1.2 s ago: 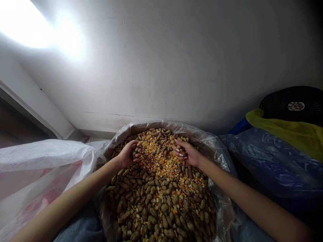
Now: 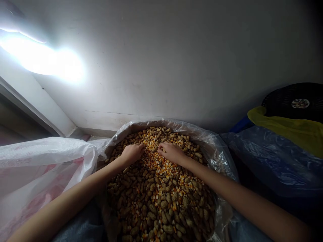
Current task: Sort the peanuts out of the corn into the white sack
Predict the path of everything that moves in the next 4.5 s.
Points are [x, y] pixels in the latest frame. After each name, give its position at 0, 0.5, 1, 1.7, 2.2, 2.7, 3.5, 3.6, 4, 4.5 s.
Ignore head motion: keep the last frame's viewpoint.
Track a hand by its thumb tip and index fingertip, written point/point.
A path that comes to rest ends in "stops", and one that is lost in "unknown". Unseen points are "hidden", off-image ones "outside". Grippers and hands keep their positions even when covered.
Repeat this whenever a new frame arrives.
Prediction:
handful of peanuts: [163, 150] [173, 147] [178, 154] [178, 164] [149, 165] hidden hidden hidden hidden hidden
left hand: [146, 150]/[144, 150] [135, 135]/[137, 138] [143, 145]/[144, 146] [139, 151]/[138, 152] [54, 172]/[52, 173] [76, 158]/[77, 147] [144, 148]/[145, 145] [143, 147]/[144, 144] [139, 142]/[144, 142] [149, 155]/[149, 152]
right hand: [158, 151]/[159, 151] [172, 138]/[168, 142] [171, 151]/[171, 154] [165, 159]/[167, 164] [140, 158]/[142, 163] unknown

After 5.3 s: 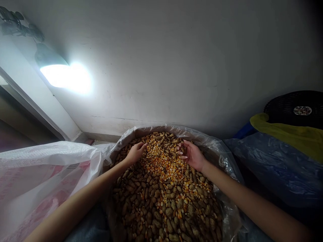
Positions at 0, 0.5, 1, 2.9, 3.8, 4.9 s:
handful of peanuts: [143, 150] hidden hidden hidden [137, 147] hidden
handful of peanuts: [184, 150] hidden hidden hidden [188, 151] [191, 152]
left hand: [147, 145]/[146, 151] [147, 156]/[144, 154] [142, 144]/[143, 151] [140, 143]/[139, 145] [138, 138]/[138, 143] [137, 162]/[137, 161]
right hand: [183, 142]/[180, 149] [174, 157]/[173, 156] [172, 156]/[172, 156] [181, 149]/[185, 157] [185, 144]/[183, 148] [188, 161]/[185, 159]

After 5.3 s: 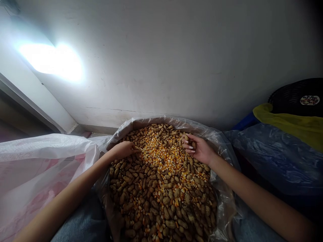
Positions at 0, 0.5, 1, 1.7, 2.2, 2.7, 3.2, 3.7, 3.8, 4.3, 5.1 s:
handful of peanuts: hidden [134, 144] hidden hidden hidden hidden hidden [135, 152] [133, 142] [129, 140] [134, 145]
left hand: [136, 150]/[135, 151] [136, 137]/[140, 140] [144, 150]/[143, 151] [140, 165]/[139, 159] [141, 164]/[138, 160] [139, 163]/[137, 161] [140, 159]/[135, 160] [144, 145]/[143, 150] [137, 135]/[137, 140] [132, 130]/[129, 137] [137, 135]/[134, 143]
right hand: [187, 137]/[186, 140] [191, 132]/[191, 136] [185, 138]/[182, 138] [185, 145]/[186, 142] [181, 149]/[185, 148] [185, 139]/[183, 140] [187, 137]/[190, 141] [190, 137]/[192, 142] [190, 137]/[192, 142] [188, 137]/[194, 144] [186, 139]/[191, 144]

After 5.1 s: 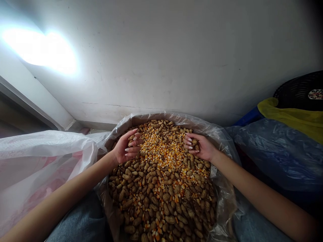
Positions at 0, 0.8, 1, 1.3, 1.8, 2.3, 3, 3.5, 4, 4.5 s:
handful of peanuts: [133, 142] hidden hidden hidden hidden [132, 148] hidden hidden [46, 156] [22, 197]
handful of peanuts: [194, 145] hidden hidden hidden [191, 144] [191, 144] [191, 146] [185, 150] [180, 153] [58, 213]
left hand: [136, 131]/[133, 139] [142, 142]/[143, 142] [143, 152]/[144, 149] [146, 156]/[144, 154] [143, 141]/[139, 147] [140, 137]/[140, 145] [144, 151]/[140, 151] [145, 155]/[141, 153] [61, 156]/[60, 156] [36, 193]/[35, 196]
right hand: [186, 136]/[192, 141] [184, 140]/[183, 140] [188, 146]/[189, 147] [185, 152]/[190, 153] [185, 135]/[183, 135] [186, 136]/[182, 133] [184, 136]/[185, 141] [184, 153]/[188, 155] [169, 146]/[171, 151] [34, 215]/[33, 217]

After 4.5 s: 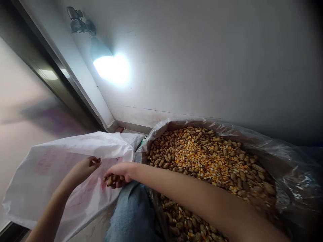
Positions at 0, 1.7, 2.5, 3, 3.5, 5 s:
white woven sack with red print: [71, 182] [78, 152] [110, 141] [114, 140] stops
left hand: [102, 162]/[99, 164] [45, 94]/[44, 101] [102, 97]/[99, 97] [165, 131]/[165, 126] [179, 149]/[177, 149] [184, 140]/[183, 143]
right hand: [103, 175]/[103, 176] [132, 146]/[141, 145] [140, 165]/[136, 155] [207, 138]/[201, 136] [220, 152]/[219, 149] [213, 143]/[214, 149]

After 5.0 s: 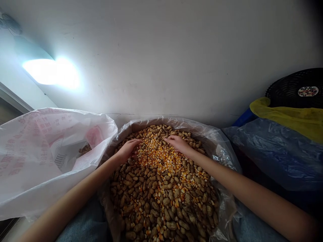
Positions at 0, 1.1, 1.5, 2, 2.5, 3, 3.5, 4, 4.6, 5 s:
handful of peanuts: hidden [175, 142] [164, 153] [164, 156] [165, 158] [164, 158] [162, 158] [160, 158] hidden hidden
left hand: [141, 141]/[142, 144] [137, 137]/[140, 139] [134, 158]/[137, 154] [143, 150]/[143, 151] [130, 133]/[136, 140] [143, 155]/[139, 160] [141, 170]/[140, 169] [130, 136]/[133, 138] [141, 157]/[141, 159] [135, 167]/[134, 166]
right hand: [166, 139]/[169, 144] [171, 135]/[172, 142] [161, 156]/[160, 155] [158, 151]/[158, 153] [157, 151]/[160, 156] [153, 184]/[149, 176] [152, 183]/[152, 178] [155, 144]/[157, 153] [149, 184]/[146, 177] [146, 170]/[147, 173]

